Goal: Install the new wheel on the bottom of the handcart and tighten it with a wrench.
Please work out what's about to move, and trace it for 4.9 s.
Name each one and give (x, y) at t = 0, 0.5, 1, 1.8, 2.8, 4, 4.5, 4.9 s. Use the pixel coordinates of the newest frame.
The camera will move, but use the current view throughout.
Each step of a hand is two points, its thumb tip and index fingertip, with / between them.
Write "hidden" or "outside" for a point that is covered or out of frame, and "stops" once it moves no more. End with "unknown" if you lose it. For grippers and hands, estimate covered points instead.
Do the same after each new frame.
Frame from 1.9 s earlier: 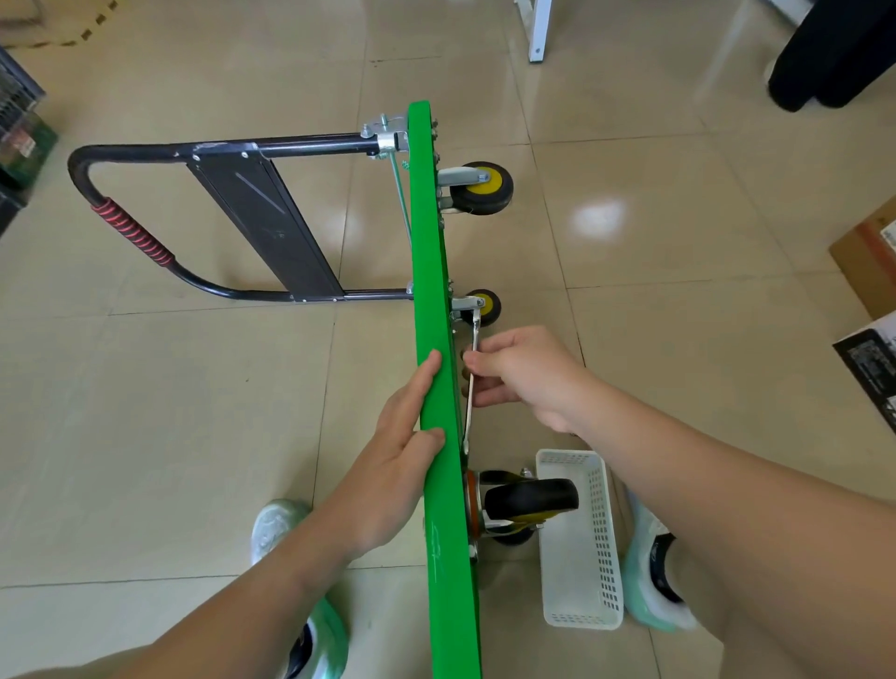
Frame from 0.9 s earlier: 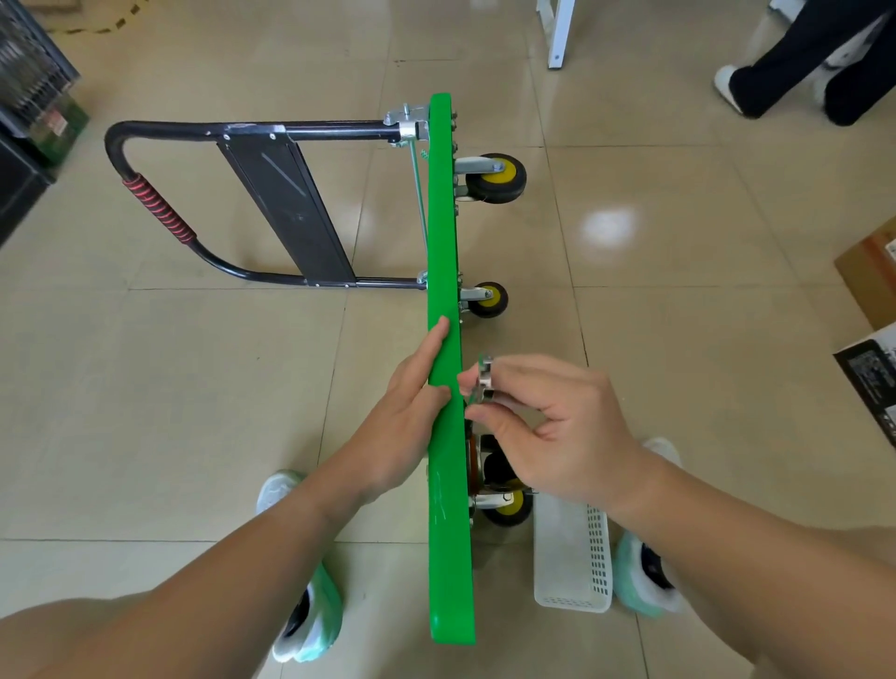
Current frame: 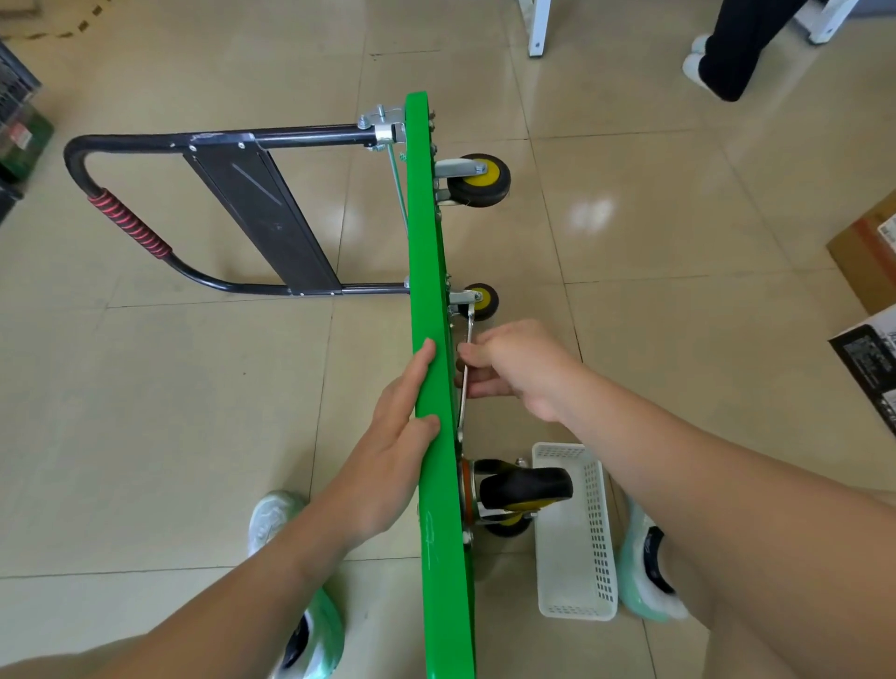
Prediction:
silver open-end wrench: (466, 375) (485, 342) (474, 411) (466, 470) (465, 368) (491, 383) (488, 389) (471, 413)
right hand: (456, 353)/(459, 352) (479, 331)/(472, 311) (471, 420)/(463, 394) (463, 451)/(452, 437) (453, 339)/(452, 330) (467, 386)/(468, 374) (467, 399)/(460, 394) (453, 422)/(446, 380)

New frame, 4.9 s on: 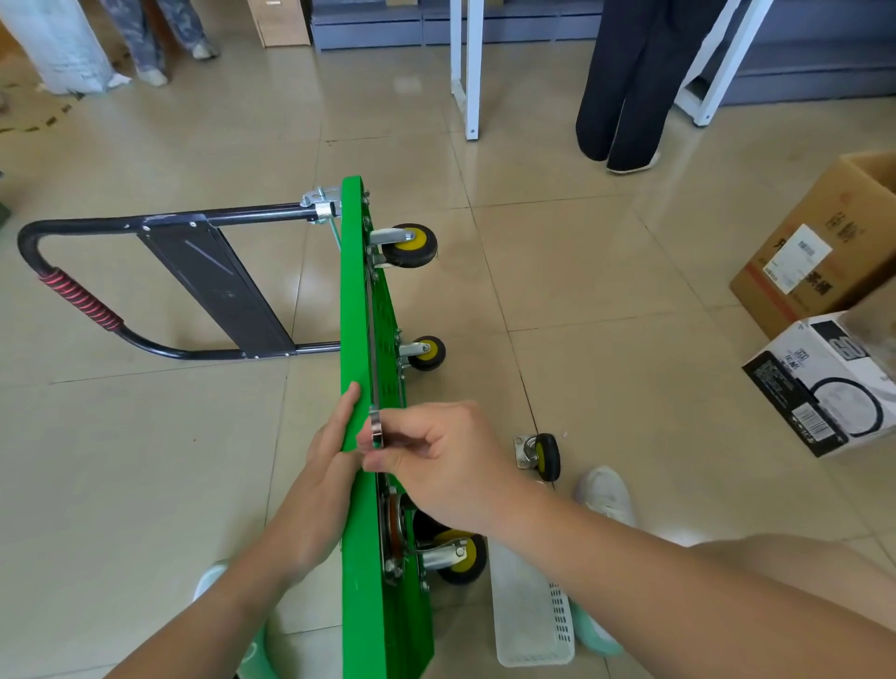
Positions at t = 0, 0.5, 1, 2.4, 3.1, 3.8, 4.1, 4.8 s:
silver open-end wrench: (378, 441) (367, 436) (364, 419) (379, 406) (382, 401) (402, 409) (402, 412) (397, 424)
right hand: (363, 451)/(354, 413) (364, 442)/(351, 422) (358, 435)/(352, 404) (360, 382)/(357, 375) (364, 376)/(359, 373) (389, 396)/(377, 385) (390, 403)/(383, 393) (387, 404)/(384, 407)

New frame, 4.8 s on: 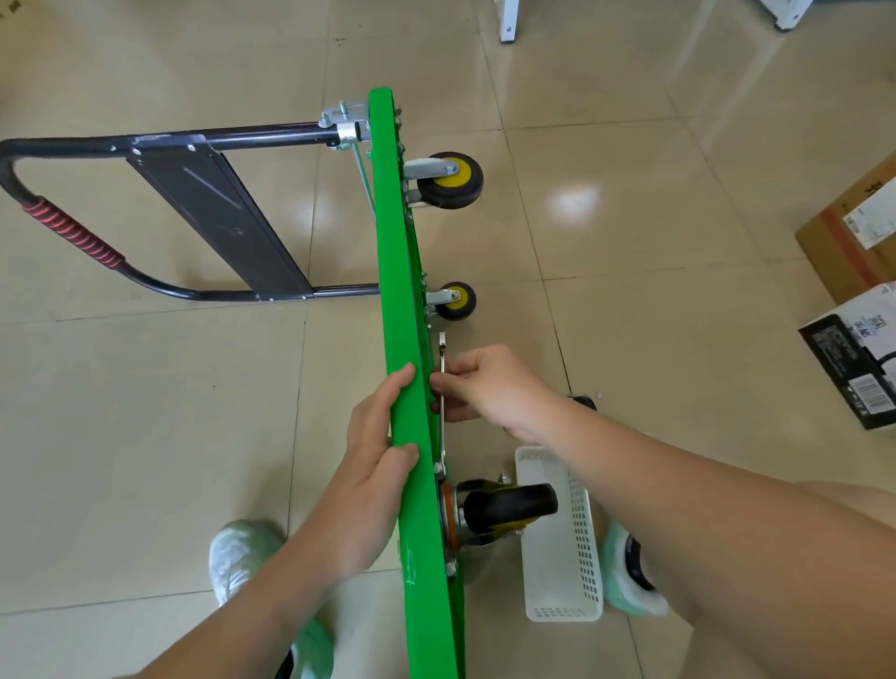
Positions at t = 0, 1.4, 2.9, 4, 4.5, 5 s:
silver open-end wrench: (442, 402) (452, 405) (455, 418) (449, 396) stops
right hand: (431, 379)/(427, 382) (438, 397)/(438, 380) (452, 397)/(452, 398) (437, 380)/(434, 362) (437, 396)/(428, 370) (436, 396)/(435, 372)

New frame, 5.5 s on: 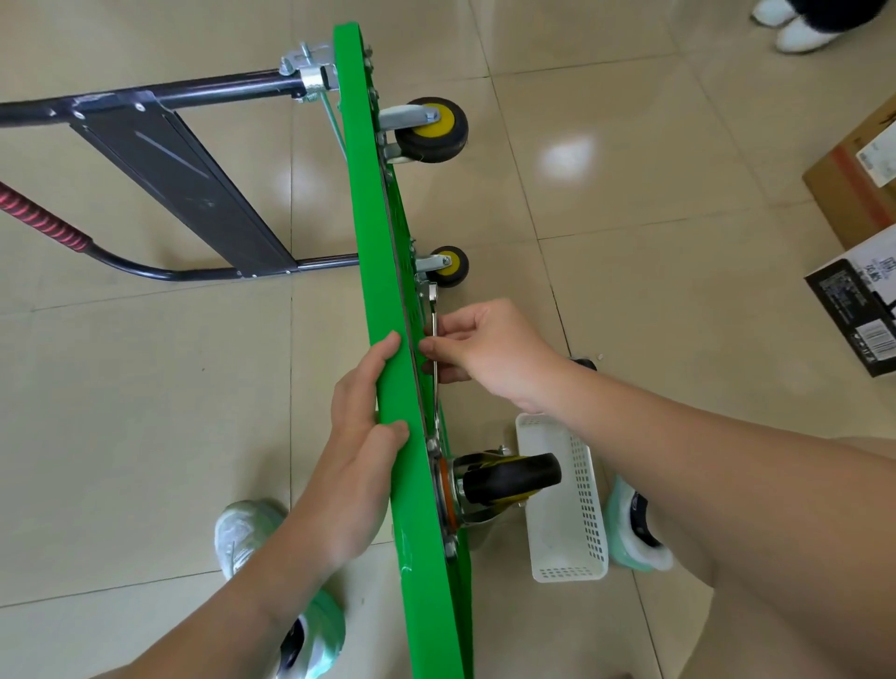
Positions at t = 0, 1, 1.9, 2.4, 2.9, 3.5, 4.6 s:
silver open-end wrench: (435, 363) (448, 351) (433, 368) (449, 390) (464, 363) (491, 374) (446, 371)
left hand: (396, 428)/(401, 331) (393, 426)/(392, 343) (383, 432)/(388, 341) (385, 430)/(393, 341) (392, 426)/(392, 343) (387, 432)/(387, 344) (393, 429)/(395, 345)
right hand: (419, 345)/(415, 339) (433, 336)/(430, 314) (422, 369)/(414, 346) (437, 374)/(443, 372) (460, 335)/(458, 338) (466, 338)/(459, 350) (432, 358)/(423, 337)

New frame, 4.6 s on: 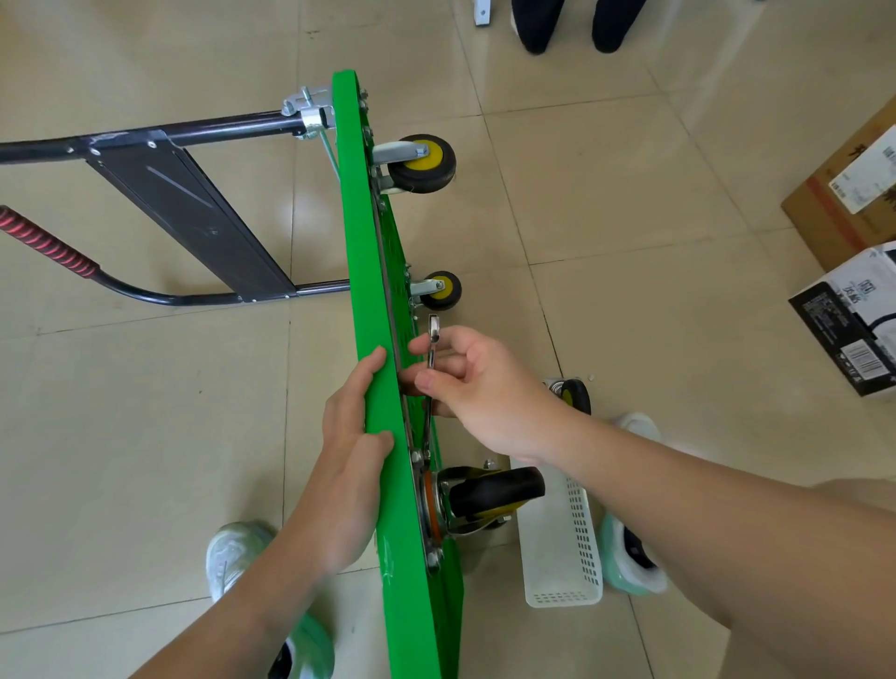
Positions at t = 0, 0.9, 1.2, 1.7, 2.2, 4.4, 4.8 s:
silver open-end wrench: (430, 385) (420, 377) (423, 396) (434, 349) (423, 393) (422, 399) (418, 387)
right hand: (417, 372)/(408, 352) (408, 363)/(403, 349) (408, 376)/(407, 377) (422, 330)/(422, 324) (408, 390)/(401, 367) (406, 400)/(402, 377) (402, 380)/(400, 366)

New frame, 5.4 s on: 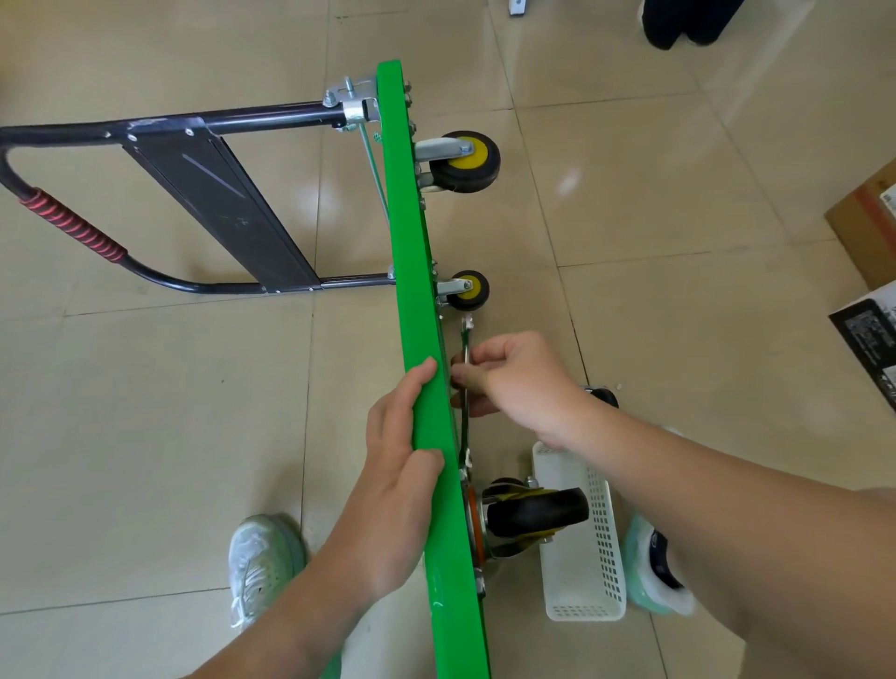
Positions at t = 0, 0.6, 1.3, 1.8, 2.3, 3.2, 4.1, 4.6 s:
silver open-end wrench: (465, 395) (481, 414) (478, 416) (469, 426) (464, 433) (472, 411) (473, 393) (460, 406)
right hand: (450, 369)/(448, 369) (461, 430)/(460, 413) (450, 416)/(451, 393) (452, 438)/(448, 408) (450, 443)/(440, 408) (446, 408)/(444, 391) (459, 377)/(452, 371) (443, 383)/(439, 385)

